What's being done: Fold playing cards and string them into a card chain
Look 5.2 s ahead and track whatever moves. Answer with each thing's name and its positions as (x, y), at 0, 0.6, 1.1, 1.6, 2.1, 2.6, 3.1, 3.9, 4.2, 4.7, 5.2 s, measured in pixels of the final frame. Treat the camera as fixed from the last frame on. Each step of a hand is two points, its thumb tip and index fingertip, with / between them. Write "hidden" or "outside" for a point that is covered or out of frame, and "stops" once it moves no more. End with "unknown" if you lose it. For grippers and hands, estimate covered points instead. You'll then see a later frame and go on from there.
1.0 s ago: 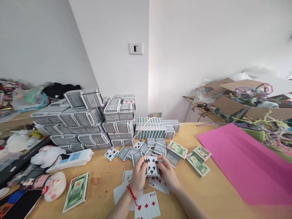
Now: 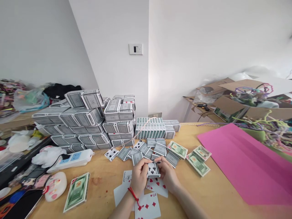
folded black clubs card: (153, 169) (152, 169) (152, 171) (150, 167) (154, 166) (155, 168) (156, 166) stops
left hand: (147, 164)/(152, 165) (151, 165)/(151, 161) (150, 162)/(148, 169) (147, 160)/(148, 161) (148, 162)/(152, 159) (151, 163)/(152, 159) (147, 162)/(146, 161) (153, 168)/(148, 155) (152, 170)/(151, 155) stops
right hand: (158, 162)/(157, 162) (156, 162)/(155, 165) (154, 163)/(155, 167) (152, 165)/(151, 162) (157, 160)/(154, 163) (157, 159)/(150, 164) (158, 157)/(150, 164) (160, 158)/(155, 159) (158, 160)/(154, 156) (156, 161)/(155, 155) (156, 161)/(156, 155)

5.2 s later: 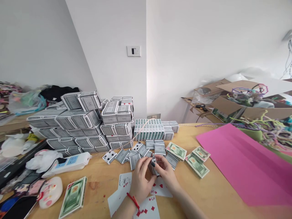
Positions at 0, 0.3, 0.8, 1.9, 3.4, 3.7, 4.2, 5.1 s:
folded black clubs card: (154, 166) (155, 165) (155, 165) (157, 166) (160, 171) (159, 169) (157, 165) (157, 162)
left hand: (151, 175)/(152, 158) (150, 175)/(152, 158) (151, 174)/(152, 158) (151, 176)/(152, 159) (153, 182)/(157, 164) (152, 180)/(154, 162) (152, 177)/(152, 161) (153, 174)/(151, 157)
right hand: (155, 163)/(155, 157) (155, 164)/(156, 157) (157, 164)/(157, 157) (155, 166)/(155, 158) (156, 169)/(154, 164) (155, 171)/(152, 166) (155, 176)/(151, 168) (154, 173)/(151, 165)

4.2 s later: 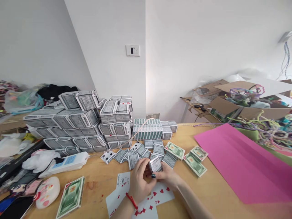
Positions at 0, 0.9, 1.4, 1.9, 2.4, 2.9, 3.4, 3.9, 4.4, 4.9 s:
left hand: (151, 176)/(151, 160) (151, 173)/(149, 156) (147, 163)/(152, 159) (150, 169)/(152, 165) (150, 174)/(151, 165) (156, 180)/(151, 170) (157, 179)/(154, 159) (155, 175)/(152, 158) (151, 176)/(151, 159) (149, 175)/(150, 159)
right hand: (153, 176)/(149, 168) (152, 172)/(149, 165) (150, 175)/(151, 158) (151, 176)/(152, 157) (152, 172)/(153, 155) (155, 170)/(153, 158) (156, 169)/(154, 157) (153, 174)/(151, 156) (155, 162)/(151, 156) (156, 162)/(152, 159)

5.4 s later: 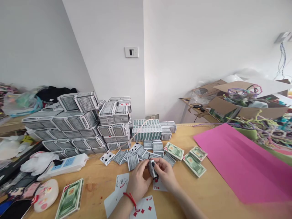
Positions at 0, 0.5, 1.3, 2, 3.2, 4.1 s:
left hand: (147, 176)/(150, 161) (146, 177)/(151, 161) (144, 174)/(148, 158) (146, 173)/(149, 157) (149, 171)/(148, 157) (152, 173)/(150, 184)
right hand: (154, 163)/(151, 161) (153, 164)/(151, 163) (152, 165)/(146, 164) (153, 168)/(149, 159) (153, 164)/(152, 166) (154, 163)/(155, 172)

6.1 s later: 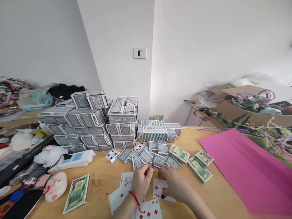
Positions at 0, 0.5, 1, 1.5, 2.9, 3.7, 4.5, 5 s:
folded gray patterned card: (146, 157) (147, 157) (147, 158) (152, 160) (154, 162) (155, 165) (157, 166) (152, 166)
three of hearts card: (162, 190) (162, 192) (165, 196) (168, 161) (166, 162) (166, 166) (165, 167) (161, 168)
left hand: (153, 167)/(153, 176) (145, 164)/(145, 154) (145, 164)/(145, 153) (149, 167)/(149, 154) (150, 169)/(153, 156) (151, 173)/(155, 158) (155, 174)/(155, 157) (152, 168)/(149, 156)
right hand: (166, 195)/(161, 179) (171, 194)/(162, 182) (169, 194)/(164, 186) (168, 159)/(167, 160) (171, 171)/(162, 156) (172, 175)/(161, 154) (162, 176)/(159, 153) (161, 176)/(155, 158)

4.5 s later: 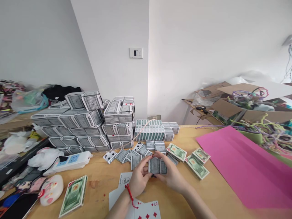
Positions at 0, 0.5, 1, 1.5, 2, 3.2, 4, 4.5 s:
folded gray patterned card: (154, 165) (150, 166) (143, 163) (141, 161) (139, 160) (143, 162) (144, 163) hidden
three of hearts card: (162, 166) (157, 167) (152, 161) (149, 158) (148, 157) (151, 159) (152, 162) hidden
left hand: (152, 174)/(152, 157) (150, 167)/(146, 156) (145, 161)/(144, 160) (145, 163)/(140, 156) (144, 161)/(139, 156) (146, 163)/(144, 158) (146, 165)/(145, 163) unknown
right hand: (159, 175)/(156, 153) (158, 175)/(152, 157) (164, 163)/(160, 153) (160, 169)/(159, 158) (162, 158)/(162, 160) (162, 159)/(162, 161) stops

